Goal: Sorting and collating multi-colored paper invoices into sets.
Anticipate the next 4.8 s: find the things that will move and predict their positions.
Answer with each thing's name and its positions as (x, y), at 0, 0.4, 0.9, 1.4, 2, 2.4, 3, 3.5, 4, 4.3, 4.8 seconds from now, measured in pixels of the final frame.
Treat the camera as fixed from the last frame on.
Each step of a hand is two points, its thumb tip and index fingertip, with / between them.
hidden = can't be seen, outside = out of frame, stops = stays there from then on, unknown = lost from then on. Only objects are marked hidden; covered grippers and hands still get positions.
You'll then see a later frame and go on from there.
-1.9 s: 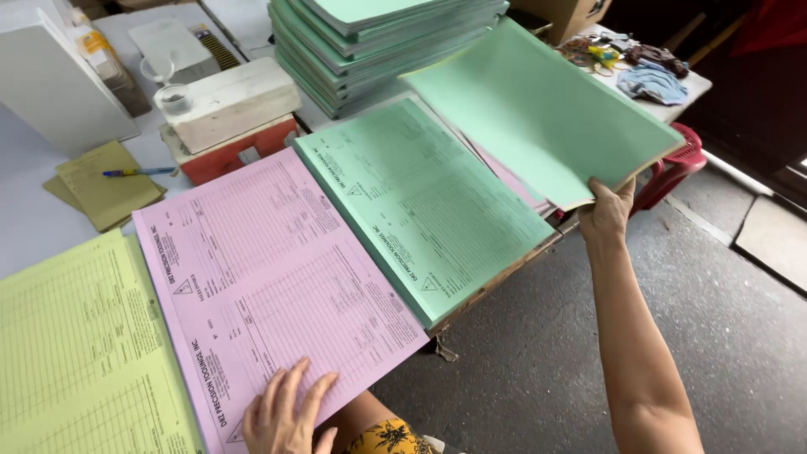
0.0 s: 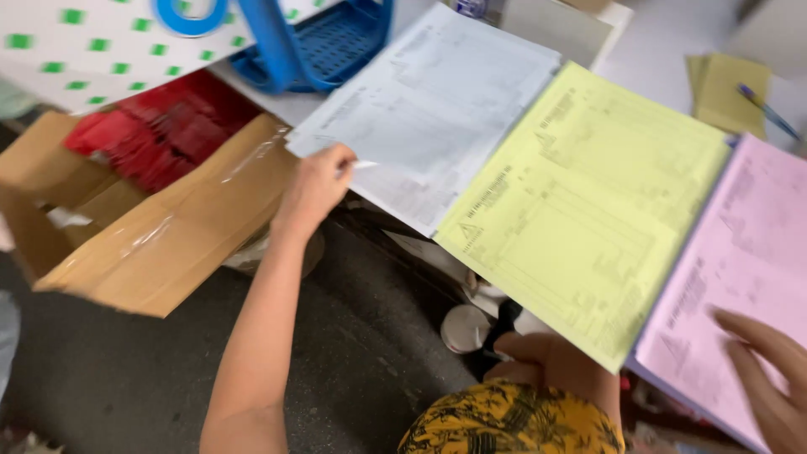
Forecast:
white-topped invoice set: (422, 107) (545, 161) (641, 217) (666, 189) outside outside outside outside outside outside outside
white-topped invoice set: hidden hidden hidden (445, 118) (437, 122) (503, 148) (556, 191) (596, 176) (795, 273) (748, 283) outside
left hand: (359, 176)/(363, 171) (506, 284)/(527, 285) unknown
right hand: (727, 344)/(716, 316) (551, 323)/(540, 257) (563, 328)/(570, 328) (628, 281)/(628, 262) outside outside outside outside outside outside outside

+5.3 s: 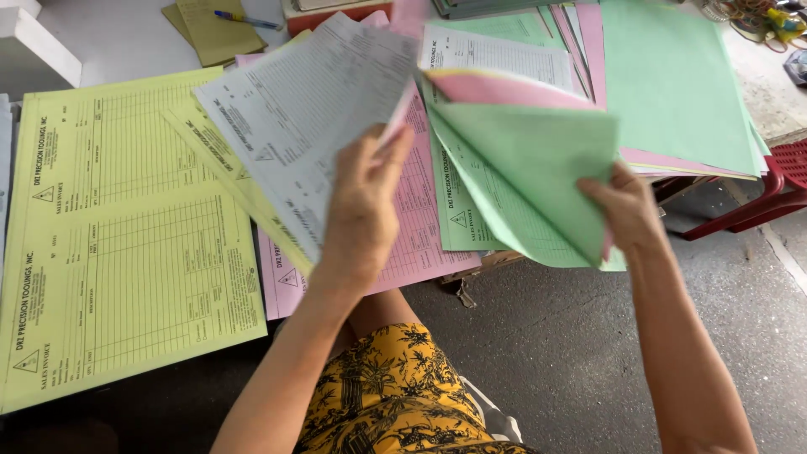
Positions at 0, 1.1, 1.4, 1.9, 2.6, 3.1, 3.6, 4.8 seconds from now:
white-topped invoice set: (523, 139) hidden hidden hidden (510, 113) (494, 121) (515, 62) (584, 1)
white-topped invoice set: hidden outside outside outside outside (265, 221) (270, 211) (394, 150)
left hand: (396, 171)/(411, 131) (356, 251)/(366, 226) outside outside (43, 337)/outside (340, 322)/(342, 307) (317, 299)/(303, 303) (465, 249)/(483, 222)

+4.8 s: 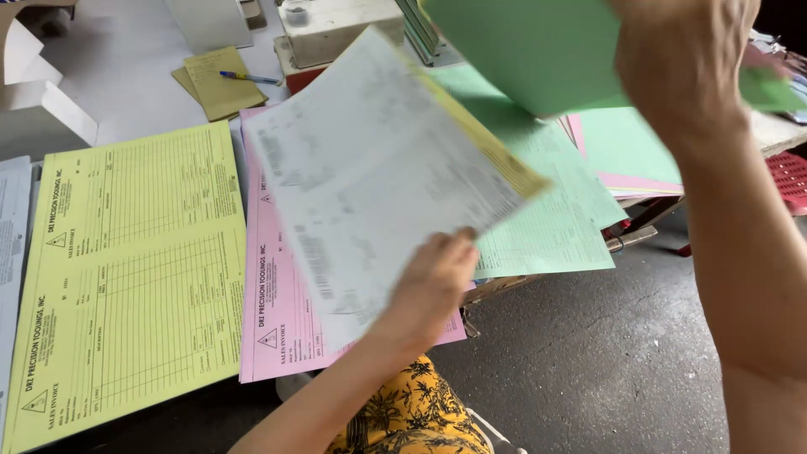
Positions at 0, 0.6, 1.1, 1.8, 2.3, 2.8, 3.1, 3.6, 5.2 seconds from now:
white-topped invoice set: (542, 50) (444, 155) (406, 162) (332, 175) (280, 151) (302, 117) (510, 159) (666, 112) hidden
white-topped invoice set: (385, 183) (397, 208) hidden hidden hidden hidden hidden hidden hidden
left hand: (456, 272)/(471, 246) (498, 239)/(500, 232) (435, 215)/(370, 174) (117, 215)/(106, 177) (68, 190)/(34, 178) (170, 187)/(154, 166) (363, 213)/(363, 187) (378, 222)/(371, 202) (233, 167)/(268, 156)
right hand: outside (531, 208)/(512, 194) unknown

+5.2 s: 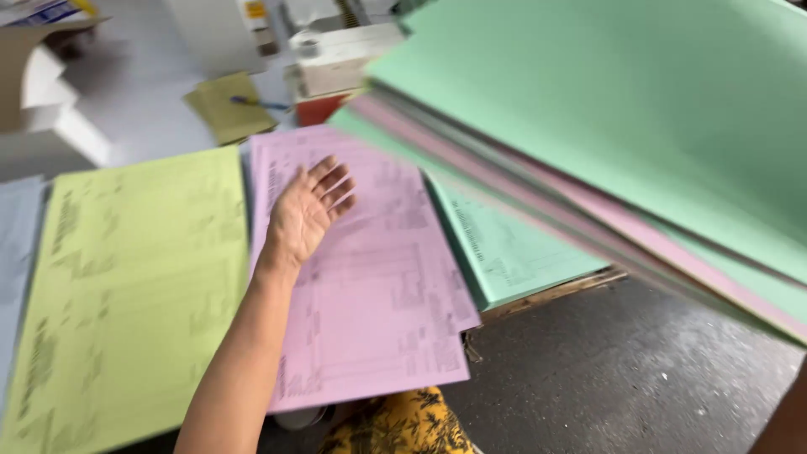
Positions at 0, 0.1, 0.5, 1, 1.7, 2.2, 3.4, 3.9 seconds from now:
green-backed stack of collated invoices: hidden hidden (304, 274) (307, 235) (269, 171) (280, 185) (318, 189) (307, 167)
left hand: (302, 173)/(331, 165) (228, 176)/(283, 174) (105, 269)/(132, 257) (56, 278)/(79, 261) outside (34, 253)/outside (61, 253)/(9, 208) (60, 215)/outside

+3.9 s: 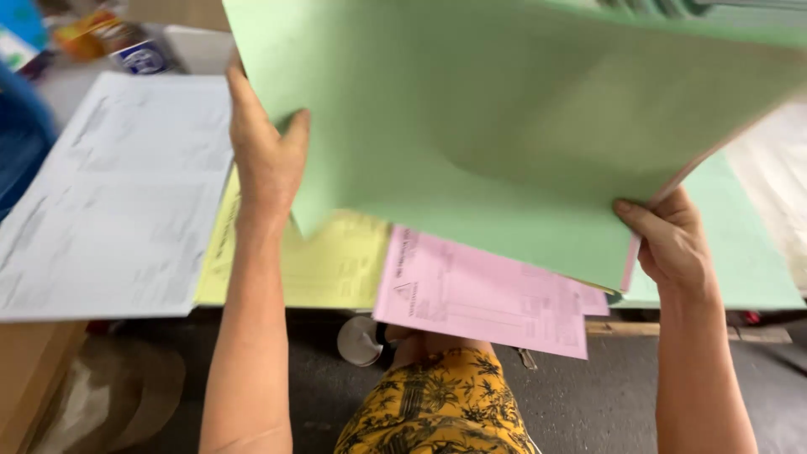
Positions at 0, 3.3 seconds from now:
white-topped invoice set: (120, 195) (90, 212)
left hand: (310, 116)/(253, 55) (33, 285)/(42, 278)
right hand: (626, 209)/(631, 184) (440, 289)/(435, 276)

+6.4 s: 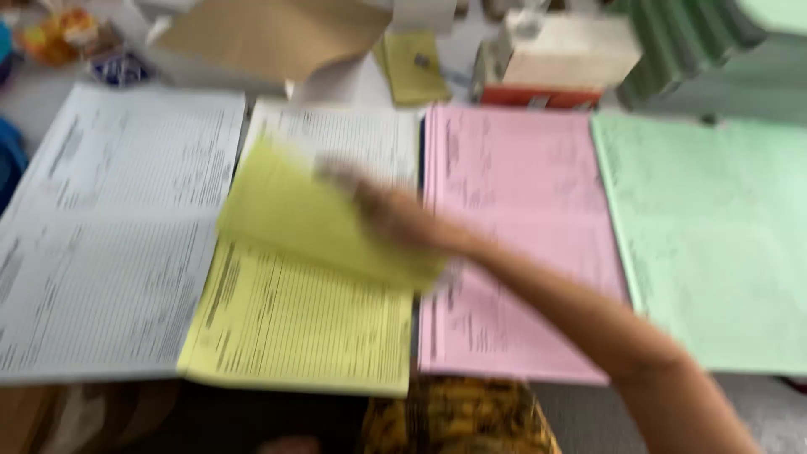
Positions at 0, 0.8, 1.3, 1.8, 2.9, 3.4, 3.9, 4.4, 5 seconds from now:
white-topped invoice set: (328, 189) (513, 222) (493, 209) (596, 179) (701, 226) (718, 193) outside (714, 230) outside
white-topped invoice set: (113, 233) (113, 233) (113, 233) (327, 184) (612, 268) (583, 258) (555, 246) (551, 241) (603, 212)
right hand: (360, 224)/(327, 201) (551, 362)/(564, 351) (561, 330)/(580, 328) (692, 202)/(681, 174) (782, 336)/(768, 319) outside/(796, 278) outside (722, 357)/(716, 345) outside

